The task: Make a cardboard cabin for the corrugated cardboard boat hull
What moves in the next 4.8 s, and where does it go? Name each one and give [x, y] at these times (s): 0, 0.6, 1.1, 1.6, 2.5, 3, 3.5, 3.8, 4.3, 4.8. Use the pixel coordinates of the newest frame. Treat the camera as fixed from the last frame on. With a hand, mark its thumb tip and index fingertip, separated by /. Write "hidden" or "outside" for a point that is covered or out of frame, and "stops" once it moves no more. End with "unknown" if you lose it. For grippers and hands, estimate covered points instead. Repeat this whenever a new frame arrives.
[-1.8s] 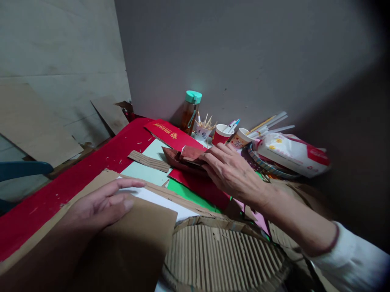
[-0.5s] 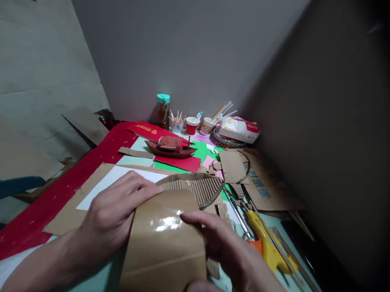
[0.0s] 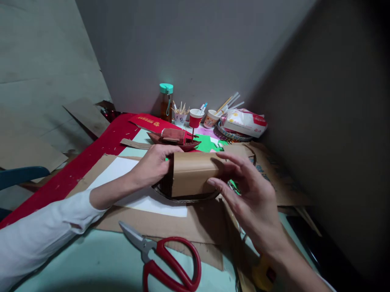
rectangular cardboard piece: [196, 173] [194, 179] [196, 180] [194, 180] [189, 171] [194, 187] stops
corrugated cardboard boat hull: [190, 193] [190, 193] [190, 193] [190, 193] [190, 193] [190, 193] [190, 193] [187, 205] [190, 201] [189, 199]
left hand: [179, 161]/[189, 162] [180, 165]/[187, 168] [181, 172]/[188, 175] [179, 172]/[184, 174] [186, 177]/[188, 167] [189, 181]/[193, 170] [187, 179]/[193, 172] [182, 175]/[192, 172] [160, 191]/[167, 181] [172, 206]/[170, 217]
right hand: [210, 179]/[214, 155] [213, 189]/[205, 171] [209, 187]/[205, 175] [205, 183]/[198, 164] [229, 170]/[221, 157] [213, 196]/[208, 169] [217, 203]/[204, 176] [219, 205]/[206, 179] [218, 204]/[205, 175] [215, 203]/[205, 175]

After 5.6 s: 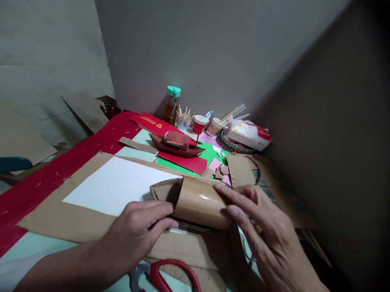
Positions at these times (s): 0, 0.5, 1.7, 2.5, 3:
rectangular cardboard piece: [202, 203] [213, 199] hidden hidden hidden
red-handled scissors: [155, 274] [155, 274] hidden outside outside
left hand: [173, 216]/[171, 228] [170, 212]/[180, 196] unknown
right hand: [233, 205]/[217, 185] [220, 216]/[222, 178] unknown

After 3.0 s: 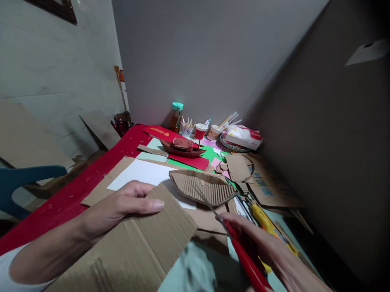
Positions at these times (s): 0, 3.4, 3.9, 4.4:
rectangular cardboard piece: [134, 247] [169, 252] [169, 256] [170, 262]
red-handled scissors: [236, 242] hidden hidden [215, 257]
left hand: [167, 202]/[174, 199] [184, 219]/[200, 213] [187, 226]/[204, 217] [189, 229]/[205, 225]

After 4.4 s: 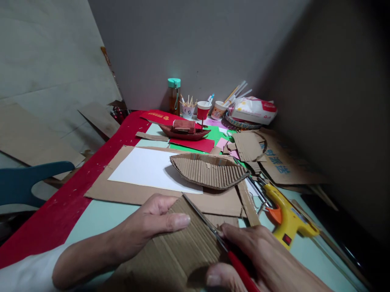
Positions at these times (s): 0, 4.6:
rectangular cardboard piece: [174, 255] [181, 239]
red-handled scissors: [225, 247] [232, 237]
left hand: [193, 219]/[212, 213] [201, 212]/[212, 197]
right hand: [203, 272]/[216, 265] [215, 255]/[231, 259]

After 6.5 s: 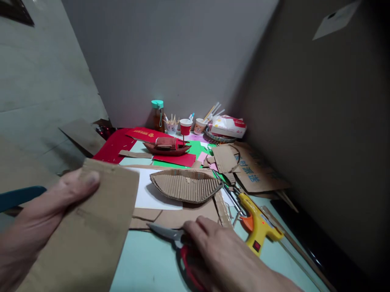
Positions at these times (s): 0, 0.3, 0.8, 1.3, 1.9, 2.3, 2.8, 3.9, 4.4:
rectangular cardboard piece: [91, 231] [128, 188] [184, 161] [184, 178] [188, 174] [188, 177] [190, 182] [190, 184] [188, 186]
corrugated cardboard boat hull: [186, 186] [186, 186] [186, 186] [186, 186] [186, 186] [186, 186] [186, 186] [183, 198] [182, 201]
red-handled scissors: [184, 247] [175, 250] [174, 240] stops
left hand: [105, 174]/[105, 175] [122, 138]/[128, 135] [181, 154]/[194, 150] [172, 182]/[182, 168] [174, 184]/[183, 162] [174, 183]/[182, 167] [178, 193]/[179, 166] [174, 174]/[185, 173] [173, 178]/[183, 181]
right hand: [193, 256]/[187, 244] [187, 241]/[172, 230] [212, 160]/[202, 158] [209, 169]/[195, 163] [197, 175]/[196, 158] [197, 178]/[195, 162] [200, 183]/[196, 165] [199, 185]/[191, 168] [199, 183]/[192, 167]

